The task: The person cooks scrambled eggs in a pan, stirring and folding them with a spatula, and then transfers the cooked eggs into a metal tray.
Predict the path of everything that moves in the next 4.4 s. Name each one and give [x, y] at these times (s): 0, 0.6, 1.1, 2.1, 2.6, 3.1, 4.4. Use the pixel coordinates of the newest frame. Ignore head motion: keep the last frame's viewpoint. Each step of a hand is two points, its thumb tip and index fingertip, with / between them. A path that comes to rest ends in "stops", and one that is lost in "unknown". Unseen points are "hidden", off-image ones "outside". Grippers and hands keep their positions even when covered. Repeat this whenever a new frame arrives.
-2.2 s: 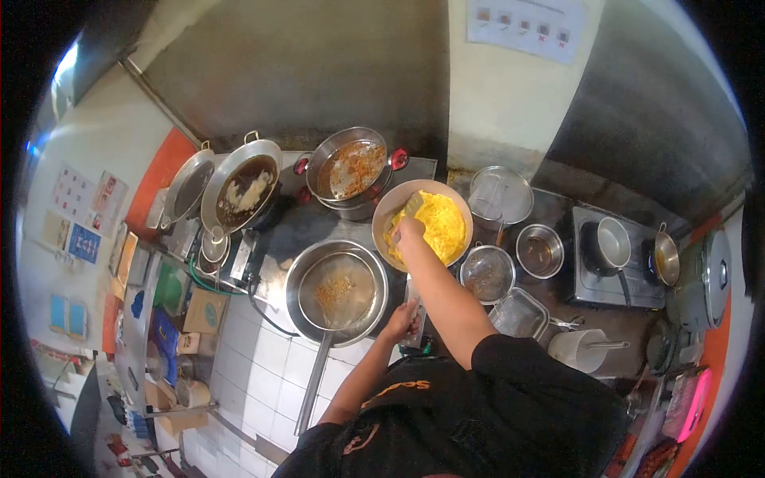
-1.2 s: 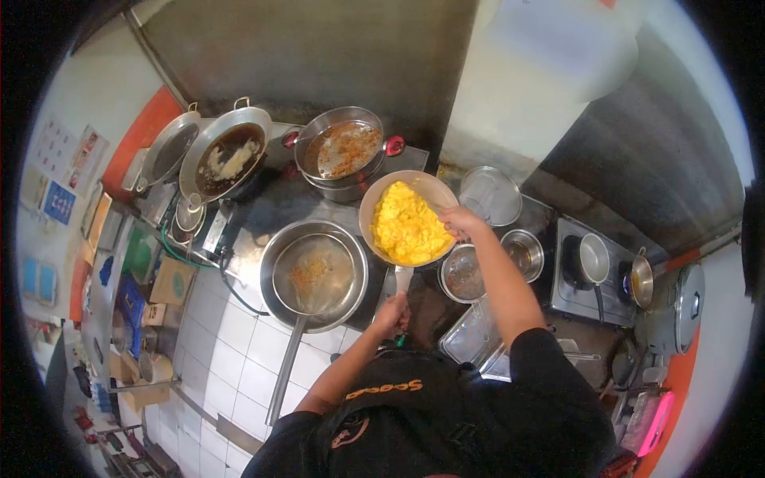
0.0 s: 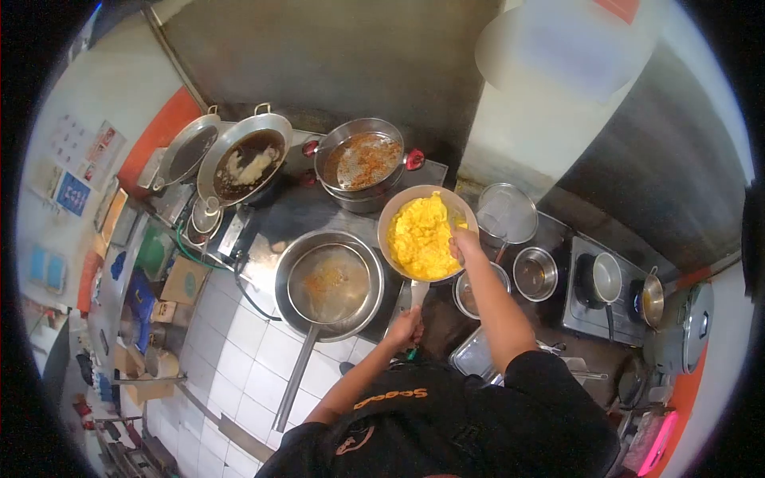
slotted spatula: [455, 222] [450, 247] [441, 232] [428, 238] [440, 240] [432, 239] [432, 220]
right hand: [451, 229]/[451, 232] [481, 258]/[485, 257] [455, 246]/[454, 242] [435, 256]/[438, 254] [458, 253]/[455, 253] [445, 252]/[443, 251] [434, 241]/[434, 245]

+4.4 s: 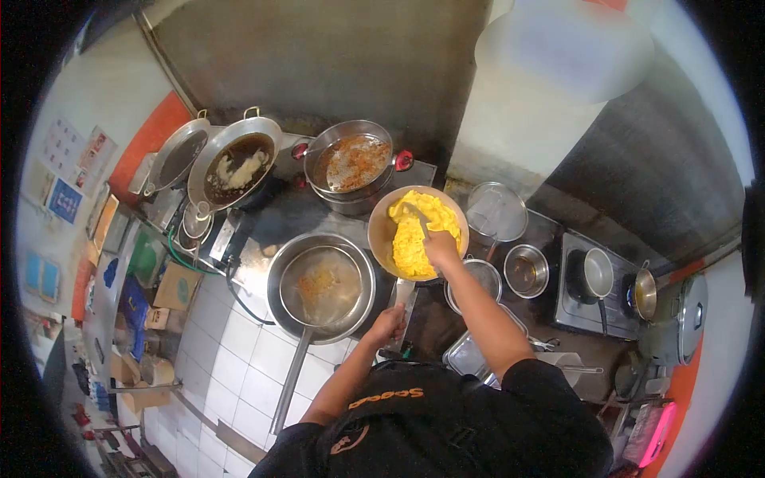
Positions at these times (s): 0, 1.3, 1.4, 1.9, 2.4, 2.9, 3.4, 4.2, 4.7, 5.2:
slotted spatula: [422, 220] [440, 226] [436, 227] [442, 230] [426, 221] [439, 244] [430, 239] [444, 269] [438, 234] [449, 241]
right hand: [424, 240]/[424, 245] [442, 242]/[440, 233] [448, 248]/[438, 228] [462, 246]/[466, 247] [446, 231]/[444, 229] [466, 256]/[458, 254] [447, 254]/[436, 244] [466, 279]/[465, 278] [462, 241]/[461, 241] [474, 243]/[465, 241]

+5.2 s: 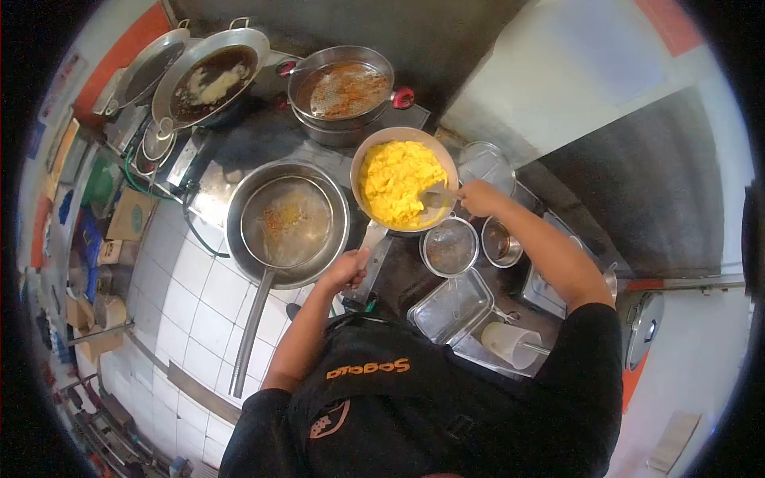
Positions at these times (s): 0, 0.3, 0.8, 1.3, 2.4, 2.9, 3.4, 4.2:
slotted spatula: [441, 195] [446, 197] [431, 197] [423, 204] [399, 201] [412, 224] [420, 178] [450, 191]
yellow scrambled eggs: [400, 182] [400, 182] [398, 177] [398, 175] [415, 176] [415, 181] [409, 184] [408, 182]
right hand: [468, 203]/[458, 198] [478, 196]/[470, 196] [460, 186]/[459, 190] [461, 199]/[449, 200] [427, 213]/[422, 218] [431, 239]/[440, 246] [431, 205]/[426, 204] [449, 196]/[446, 199]

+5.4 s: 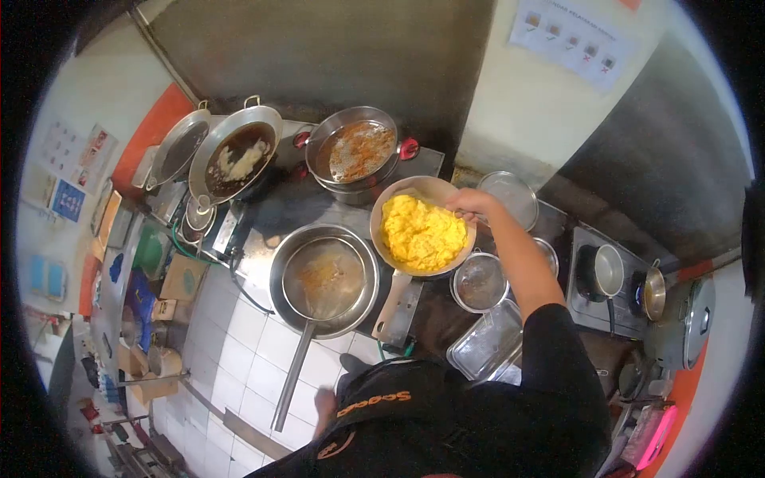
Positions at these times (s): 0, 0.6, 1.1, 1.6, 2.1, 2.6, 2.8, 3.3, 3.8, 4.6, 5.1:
slotted spatula: [448, 208] [435, 238] [455, 230] [432, 239] [450, 263] [435, 207] [428, 232] [421, 244] [423, 227] [426, 218] [436, 229]
left hand: [335, 388]/[331, 391] [344, 394]/[341, 395] [399, 302]/[403, 314] [417, 304]/[421, 319] [389, 296]/[390, 310] [389, 297]/[391, 309] [388, 298]/[391, 310] [397, 302]/[398, 316] stops
right hand: [449, 205]/[450, 212] [459, 250]/[462, 248] [460, 234]/[462, 242] [445, 263]/[444, 259] [463, 274]/[469, 274] [447, 223]/[452, 222] [442, 243]/[449, 248] [435, 263]/[439, 267] [428, 239]/[425, 236] [433, 235]/[432, 244] [451, 243]/[453, 251]

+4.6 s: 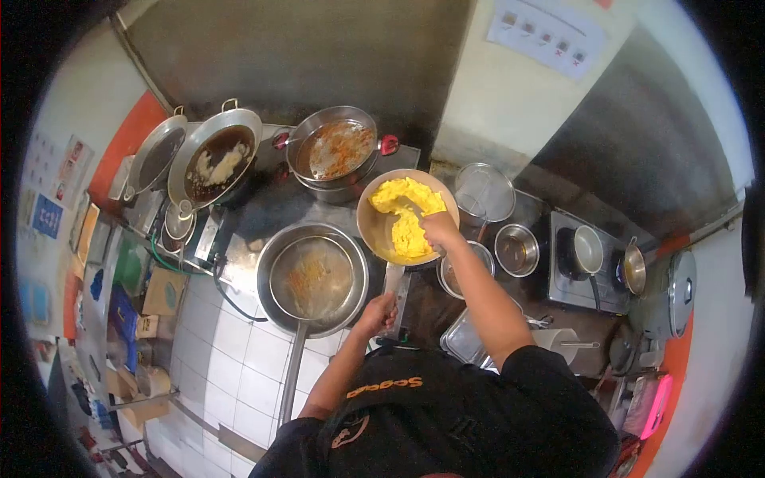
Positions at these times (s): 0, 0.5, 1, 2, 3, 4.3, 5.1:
slotted spatula: [414, 208] [425, 217] [439, 213] [414, 191] [439, 242] [418, 208] [424, 247]
right hand: [422, 223]/[421, 232] [440, 229]/[443, 237] [440, 219]/[442, 227] [429, 201]/[434, 208] [450, 253]/[452, 252] [426, 225]/[427, 228] [443, 257]/[417, 244]

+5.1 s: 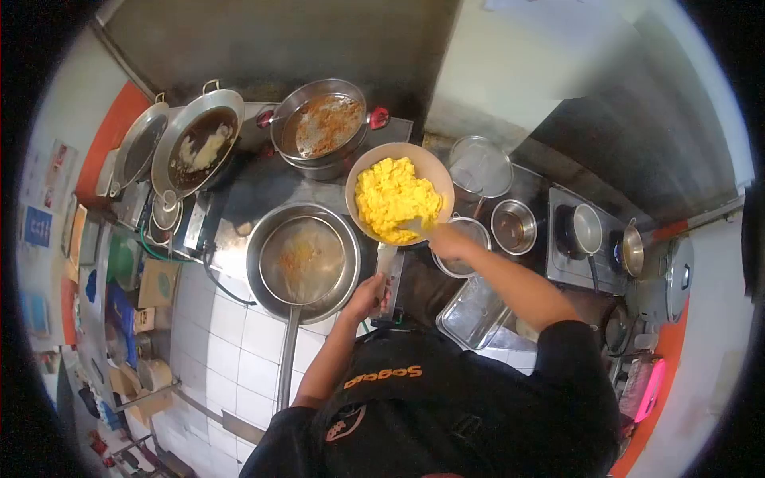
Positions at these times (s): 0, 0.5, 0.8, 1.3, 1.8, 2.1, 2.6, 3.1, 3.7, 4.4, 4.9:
slotted spatula: [417, 227] [406, 177] [410, 206] [401, 202] [395, 197] [439, 183] [408, 189] [431, 194] [441, 204] [405, 211] [424, 234]
left hand: [380, 272]/[389, 283] [381, 273]/[388, 285] [382, 274]/[387, 285] [388, 275]/[394, 288] [388, 276]/[395, 289] [389, 276]/[395, 288] [389, 277]/[395, 289] [391, 277]/[398, 288] [442, 275]/[451, 278] [408, 277]/[414, 291] [380, 272]/[380, 286]
right hand: [438, 238]/[410, 224] [419, 190]/[420, 196] [432, 220]/[432, 224] [414, 219]/[416, 221] [409, 212]/[401, 205] [450, 197]/[460, 205] [430, 212]/[432, 210] [459, 209]/[465, 213] [428, 214]/[426, 211] [415, 236]/[416, 233] [443, 247]/[442, 247]

